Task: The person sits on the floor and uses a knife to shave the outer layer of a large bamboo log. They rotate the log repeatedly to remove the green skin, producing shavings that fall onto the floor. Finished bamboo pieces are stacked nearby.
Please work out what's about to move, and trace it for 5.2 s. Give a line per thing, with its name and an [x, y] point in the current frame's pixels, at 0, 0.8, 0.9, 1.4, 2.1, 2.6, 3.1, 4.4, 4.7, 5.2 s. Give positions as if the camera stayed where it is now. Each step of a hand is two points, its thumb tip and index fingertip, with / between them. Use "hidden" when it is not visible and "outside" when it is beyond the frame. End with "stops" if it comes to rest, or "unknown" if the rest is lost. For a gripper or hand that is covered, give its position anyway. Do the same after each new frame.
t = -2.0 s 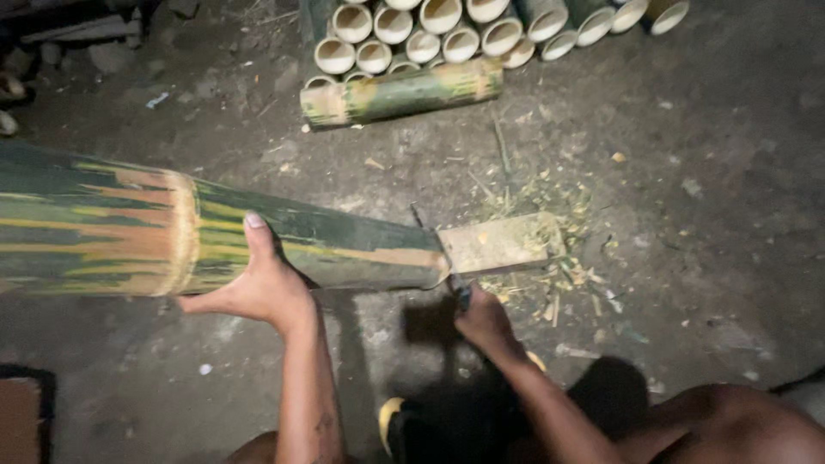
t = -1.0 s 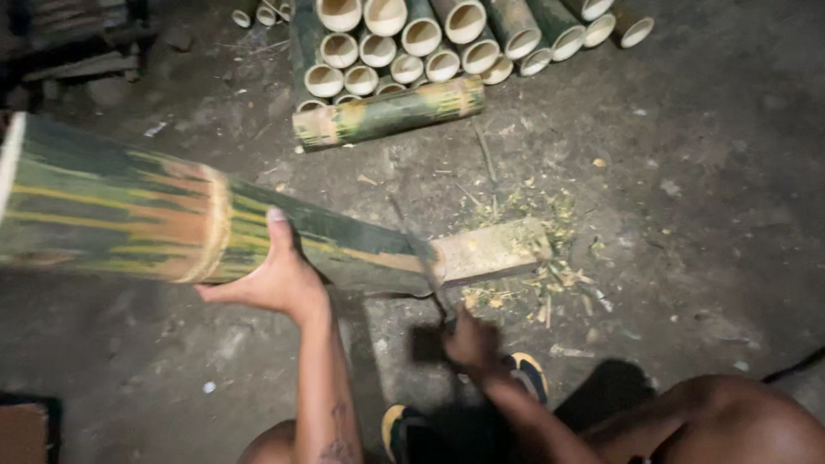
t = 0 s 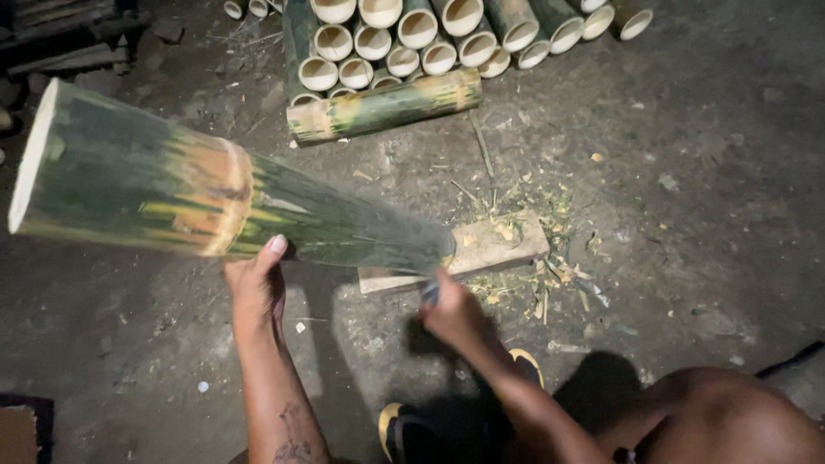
large green bamboo log: [251, 206] [271, 192] [275, 185] [279, 185] [264, 186] [253, 192] [250, 202] [238, 220] [231, 224] [225, 227]
long knife with dark handle: [410, 247] [431, 246] [420, 242] [409, 249] [453, 256] [450, 241] [455, 273] [438, 248] [387, 268] [361, 241]
left hand: [281, 242]/[242, 207] [317, 235]/[281, 197] [313, 233]/[280, 196] [314, 218]/[267, 193] [300, 215]/[250, 195] [290, 214]/[241, 200] [289, 216]/[220, 211] [253, 238]/[182, 243] [245, 243]/[179, 254] [243, 243]/[182, 260]
right hand: [437, 302]/[436, 285] [445, 301]/[452, 291] [439, 306]/[446, 296] [422, 314]/[431, 288] [444, 305]/[457, 301] [440, 300]/[446, 295] [457, 324]/[467, 310] [442, 307]/[449, 289] [422, 328]/[431, 310] [428, 320]/[438, 316]

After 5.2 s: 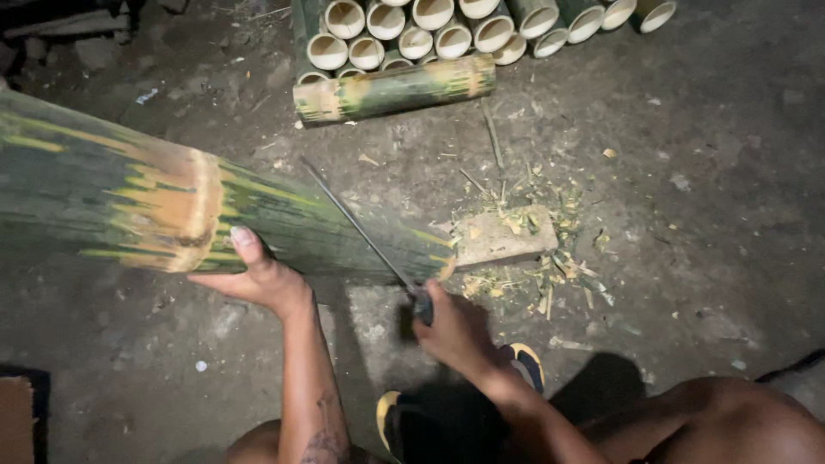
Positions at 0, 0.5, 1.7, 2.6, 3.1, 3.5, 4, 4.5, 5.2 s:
large green bamboo log: [226, 219] [225, 226] [220, 236] [248, 193] [270, 197] [262, 197] [270, 199] [272, 205] [268, 193]
long knife with dark handle: [365, 236] [394, 260] [453, 254] [459, 271] [458, 257] [452, 239] [453, 239] [450, 249] [445, 212]
left hand: [244, 237]/[180, 252] [243, 229]/[183, 255] [232, 226]/[181, 262] [273, 200]/[200, 225] [297, 213]/[209, 217] [286, 218]/[209, 213] [290, 218]/[219, 211] [293, 216]/[219, 212] [294, 208]/[211, 222]
right hand: [431, 320]/[441, 315] [425, 333]/[430, 312] [465, 304]/[468, 298] [471, 336]/[480, 333] [462, 314]/[476, 305] [454, 294]/[460, 280] [453, 294]/[459, 273] [457, 298]/[460, 296] [458, 289]/[463, 284]

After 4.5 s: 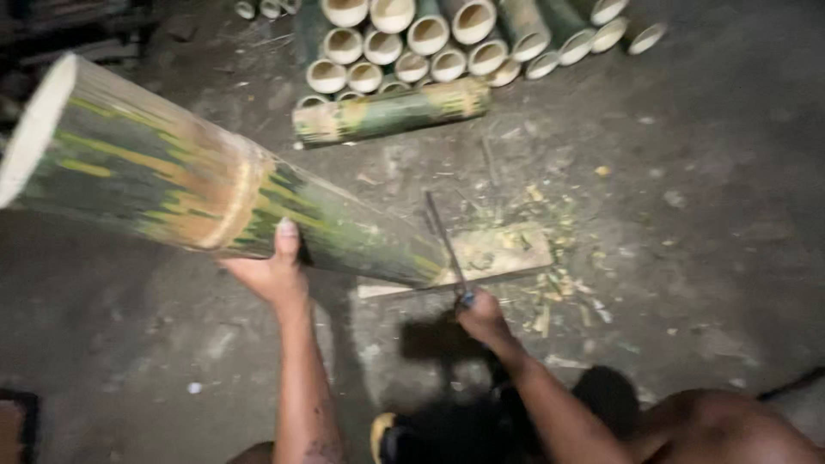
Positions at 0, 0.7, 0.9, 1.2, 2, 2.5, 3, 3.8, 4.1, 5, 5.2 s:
large green bamboo log: [264, 204] [260, 192] [272, 182] [252, 190] [279, 192] [249, 192] [257, 192] [272, 188] [270, 190] [284, 170] [275, 168]
long knife with dark handle: [447, 247] [442, 210] [449, 203] [451, 214] [468, 250] [412, 249] [449, 263] [462, 239] [455, 237] [438, 227] [447, 186]
left hand: [285, 215]/[210, 211] [287, 206]/[202, 222] [306, 196]/[212, 220] [288, 194]/[200, 233] [312, 201]/[214, 219] [288, 213]/[220, 210] [295, 214]/[218, 214] [320, 207]/[230, 222] [313, 206]/[225, 236] [322, 219]/[264, 177] [312, 213]/[247, 177]
right hand: [456, 297]/[458, 295] [456, 287]/[461, 282] [449, 276]/[456, 271] [459, 280]/[465, 278] [460, 305]/[470, 306] [443, 310]/[447, 293] [456, 307]/[459, 295] [464, 302]/[472, 299] [459, 298]/[465, 295] [445, 288]/[448, 290] [449, 271]/[457, 269]

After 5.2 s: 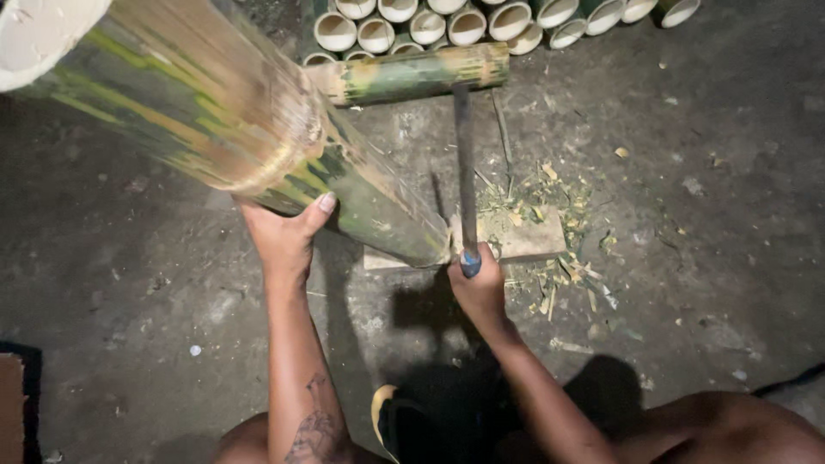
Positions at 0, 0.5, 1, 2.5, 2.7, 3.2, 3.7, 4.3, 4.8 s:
large green bamboo log: [297, 148] [349, 135] [336, 124] [271, 188] [269, 183] [284, 169] [226, 173] [169, 246] [160, 235]
long knife with dark handle: [465, 180] [454, 228] [449, 231] [450, 225] [450, 220] [447, 209] [441, 239] [403, 251] [421, 245]
wooden block: [464, 238] [464, 238] [464, 238] [464, 238] [464, 238] [464, 238] [464, 238] [457, 246] [416, 259]
left hand: [332, 198]/[266, 156] [383, 174]/[323, 117] [367, 166]/[292, 115] [351, 233]/[286, 208] [350, 239]/[315, 209] [356, 209]/[267, 192] [306, 208]/[227, 207] [165, 251]/[89, 263] [163, 243]/[77, 247]
right hand: [461, 267]/[469, 267] [456, 285]/[462, 283] [451, 291]/[461, 276] [455, 297]/[461, 289] [459, 290]/[469, 282] [453, 295]/[461, 286] [463, 292]/[475, 279] [436, 271]/[428, 232] [465, 293]/[470, 266]

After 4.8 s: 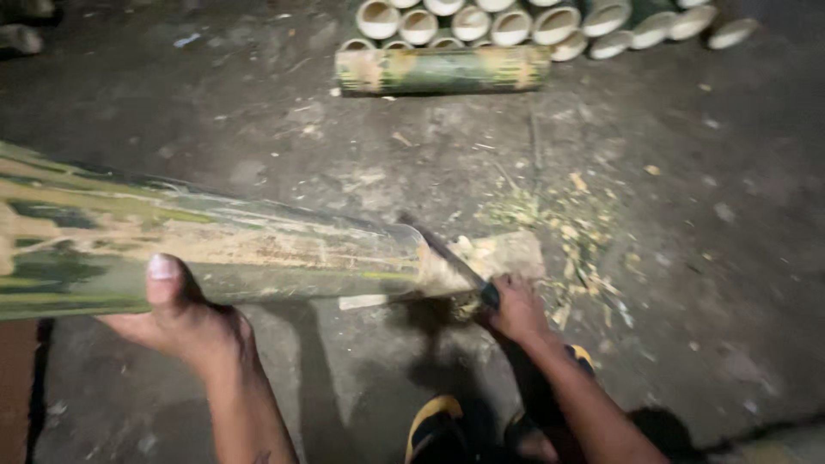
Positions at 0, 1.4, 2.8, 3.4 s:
large green bamboo log: [168, 242] [283, 238] [268, 238] [262, 259]
long knife with dark handle: [449, 258] [447, 270] [465, 295] [504, 308]
wooden block: [441, 272] [451, 322] stops
left hand: [165, 256]/[85, 247] [356, 300]/[325, 260] [353, 300]/[309, 265] [332, 332]/[303, 287]
right hand: [489, 315]/[498, 287] [494, 378]/[503, 365] [486, 385]/[501, 380] [511, 380]/[517, 367]

